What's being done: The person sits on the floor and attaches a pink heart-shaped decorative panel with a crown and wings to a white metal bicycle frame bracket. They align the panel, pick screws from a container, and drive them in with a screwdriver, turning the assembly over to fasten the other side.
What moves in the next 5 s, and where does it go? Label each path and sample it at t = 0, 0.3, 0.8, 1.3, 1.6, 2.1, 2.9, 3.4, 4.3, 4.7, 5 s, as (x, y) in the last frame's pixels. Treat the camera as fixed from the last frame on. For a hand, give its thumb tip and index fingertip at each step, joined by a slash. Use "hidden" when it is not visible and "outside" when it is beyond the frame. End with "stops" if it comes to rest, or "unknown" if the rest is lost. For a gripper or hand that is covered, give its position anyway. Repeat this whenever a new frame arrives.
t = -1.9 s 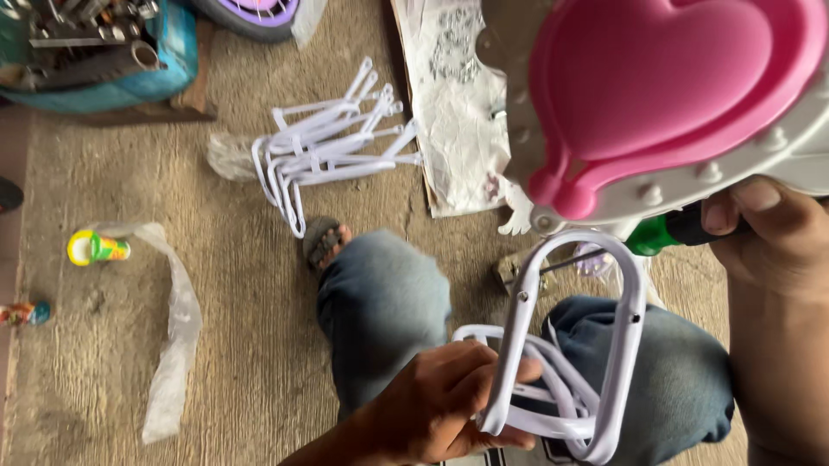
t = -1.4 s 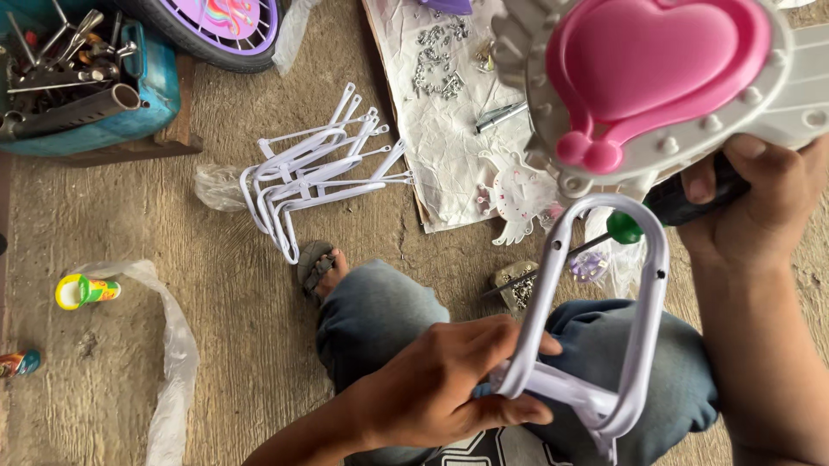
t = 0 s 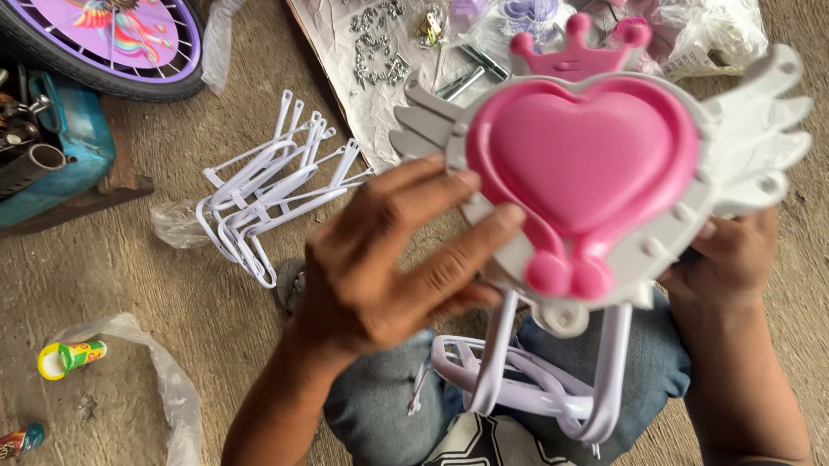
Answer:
pink heart panel with crown and white wings: (586, 171) (609, 166) (618, 166) (617, 155) (639, 170) (592, 200) (560, 204) (577, 202) (563, 218) (594, 206) (618, 200)
white metal bicycle rack bracket: (538, 373) (543, 383) (543, 388) (547, 389) (557, 401) (528, 388) (512, 373) (523, 370) (514, 382) (531, 386) (539, 384)
left hand: (508, 297)/(514, 213) (541, 312)/(540, 216) (526, 319)/(539, 222) (512, 313)/(533, 209) (533, 328)/(556, 229) (523, 348)/(546, 250) (524, 347)/(532, 249) (527, 338)/(541, 274) (529, 360)/(540, 290) (560, 364)/(569, 278) (550, 350)/(570, 270)
right hand: (697, 216)/(692, 156) (749, 211)/(707, 149) (752, 204)/(704, 162) (762, 194)/(712, 164) (763, 206)/(727, 165) (707, 226)/(702, 164) (656, 246)/(646, 160) (665, 251)/(659, 151) (663, 231)/(646, 165) (701, 218)/(672, 173) (723, 223)/(693, 188)

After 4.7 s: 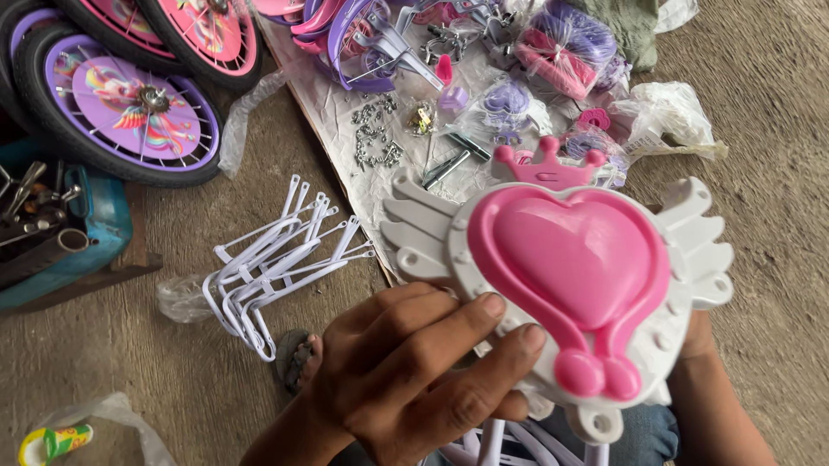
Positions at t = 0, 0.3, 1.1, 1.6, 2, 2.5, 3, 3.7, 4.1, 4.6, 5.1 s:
pink heart panel with crown and white wings: (567, 274) (589, 268) (580, 290) (552, 319) (542, 310) (541, 314) (538, 325) (568, 305) (582, 297) (601, 276) (602, 295)
white metal bicycle rack bracket: (531, 447) (536, 446) (514, 452) hidden hidden hidden (460, 433) (490, 452) (505, 433) (552, 443) outside
left hand: (536, 408)/(536, 337) (528, 396)/(535, 330) (526, 419)/(538, 354) (519, 389)/(527, 380) (499, 415)/(504, 365) (501, 391)/(502, 370) (497, 391)/(500, 387) (534, 427)/(518, 363) (464, 363)/(443, 314) (489, 347)/(511, 291) (534, 394)/(562, 370)
right hand: (667, 280)/(638, 241) (691, 283)/(661, 253) (676, 282)/(646, 252) (654, 293)/(624, 257) (635, 298)/(606, 259) (643, 297)/(613, 255) (645, 286)/(616, 240) (665, 284)/(632, 233) (674, 283)/(636, 229) (723, 288)/(675, 225) (759, 335)/(705, 259)

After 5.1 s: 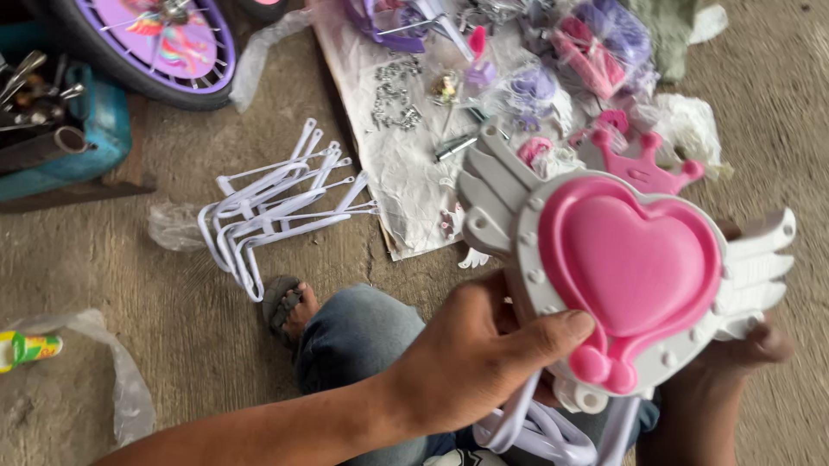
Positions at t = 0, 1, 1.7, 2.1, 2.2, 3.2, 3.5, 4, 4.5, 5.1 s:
pink heart panel with crown and white wings: (628, 269) (541, 226) (393, 147) (286, 223) (263, 207) (293, 180) (312, 174) (349, 178) (356, 179) (357, 179)
white metal bicycle rack bracket: (551, 427) (517, 392) (428, 277) (309, 250) (308, 248) (359, 235) (372, 229) (376, 255) stops
long screwdriver with green and black handle: hidden (681, 340) (511, 289) (454, 302) (449, 311) (384, 310) stops
left hand: (586, 330)/(596, 323) (535, 329)/(542, 303) (402, 214)/(409, 186) (281, 207)/(284, 209) (286, 210)/(287, 214) (321, 214)/(320, 199) (344, 214)/(333, 196) (377, 222)/(374, 212) stops
right hand: (759, 332)/(719, 257) (685, 290)/(620, 223) (447, 247)/(450, 238) (422, 262)/(422, 252) (415, 287)/(415, 274) (361, 292)/(356, 276) (425, 245)/(425, 228) (396, 242)/(399, 229) (399, 247)/(403, 235) (400, 247)/(410, 242)

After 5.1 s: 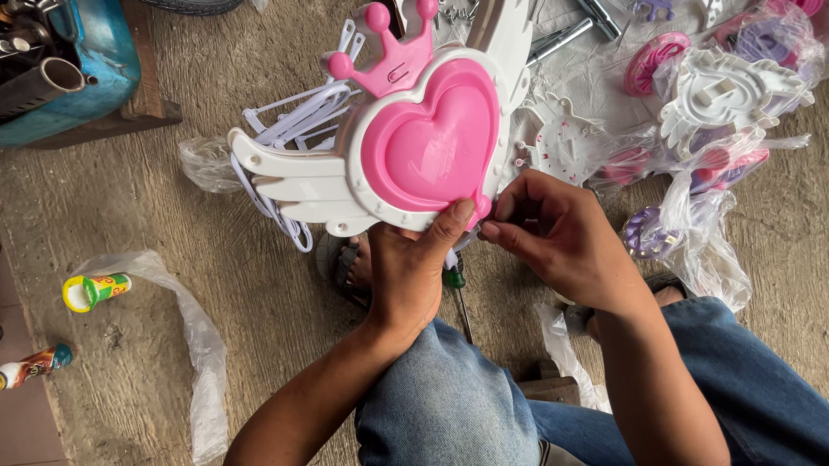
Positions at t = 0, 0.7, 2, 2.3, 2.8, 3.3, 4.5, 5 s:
pink heart panel with crown and white wings: (430, 138) (420, 139) (408, 165) (428, 160) (461, 182) (458, 187) (454, 185) (476, 193)
white metal bicycle rack bracket: (453, 251) (451, 252) (461, 245) (474, 227) hidden hidden hidden hidden
long screwdriver with green and black handle: (456, 285) (456, 285) (460, 291) (563, 315) (586, 399) (594, 404) (594, 401) (598, 412)
left hand: (461, 211)/(452, 184) (456, 207)/(452, 188) (444, 231)/(440, 209) (461, 221)/(456, 197) (485, 237)/(481, 212) (477, 243)/(477, 221) (475, 241)/(473, 218) (480, 249)/(482, 220)
right hand: (486, 232)/(499, 224) (486, 229)/(507, 222) (459, 286)/(442, 271) (578, 332)/(574, 298) outside/(623, 412) outside/(626, 417) (626, 465)/(627, 407) outside/(645, 431)

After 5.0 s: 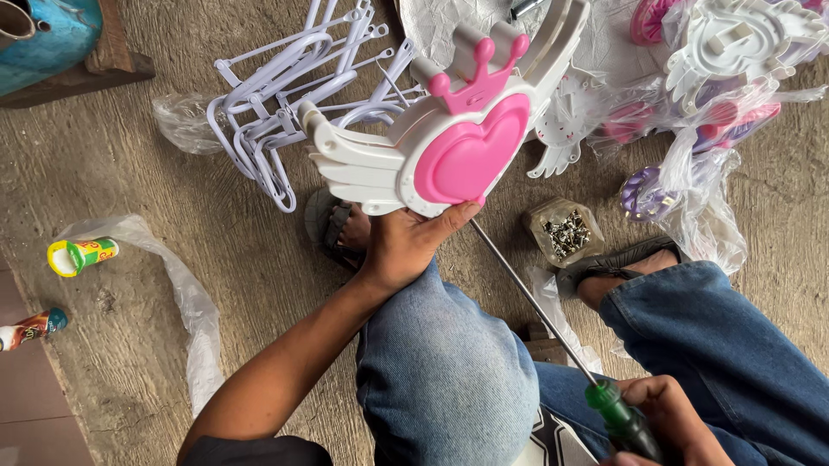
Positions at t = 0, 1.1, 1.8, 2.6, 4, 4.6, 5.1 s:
pink heart panel with crown and white wings: (464, 149) (444, 147) stops
long screwdriver with green and black handle: (586, 373) (584, 350) (585, 355) (580, 348) (597, 353) (579, 357) (590, 354)
left hand: (467, 210)/(470, 179) (461, 206)/(459, 177) (462, 205)/(460, 178) (456, 204)/(455, 179) stops
right hand: (616, 432)/(631, 391) (625, 433)/(651, 390) (625, 444)/(671, 397) (644, 430)/(664, 372) (654, 434)/(672, 390) (634, 441)/(642, 387) (660, 426)/(655, 386)

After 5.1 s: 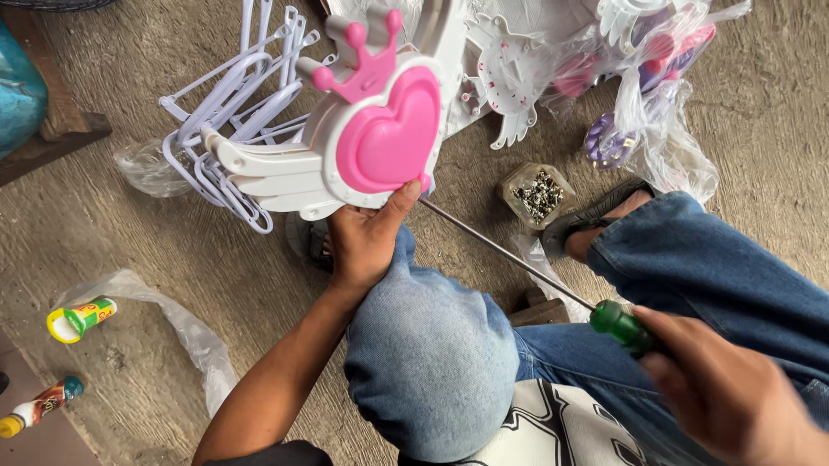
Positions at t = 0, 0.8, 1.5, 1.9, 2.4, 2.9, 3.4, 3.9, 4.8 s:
pink heart panel with crown and white wings: (385, 132) (387, 131) (392, 131) (401, 133) (375, 130) (393, 138) (328, 132) (362, 138) (487, 154)
white metal bicycle rack bracket: hidden hidden hidden hidden hidden hidden (377, 237) (390, 250) (422, 275)
long screwdriver with green and black handle: (576, 299) (579, 303) (580, 302) (582, 303) (577, 303) (570, 305) (546, 189) (480, 204) hidden
left hand: (411, 187)/(405, 163) (416, 186)/(406, 161) (415, 183)/(401, 153) (418, 187)/(408, 160) (410, 184)/(402, 160) (416, 187)/(404, 163) (368, 202)/(355, 171) (328, 160)/(334, 149) (433, 175)/(457, 153)
right hand: (653, 351)/(642, 315) (676, 341)/(630, 317) (680, 361)/(647, 319) (647, 363)/(642, 312) (649, 362)/(652, 311) (668, 322)/(618, 317) (541, 210)/(559, 195) (454, 244)/(453, 241) (390, 255)/(380, 250)

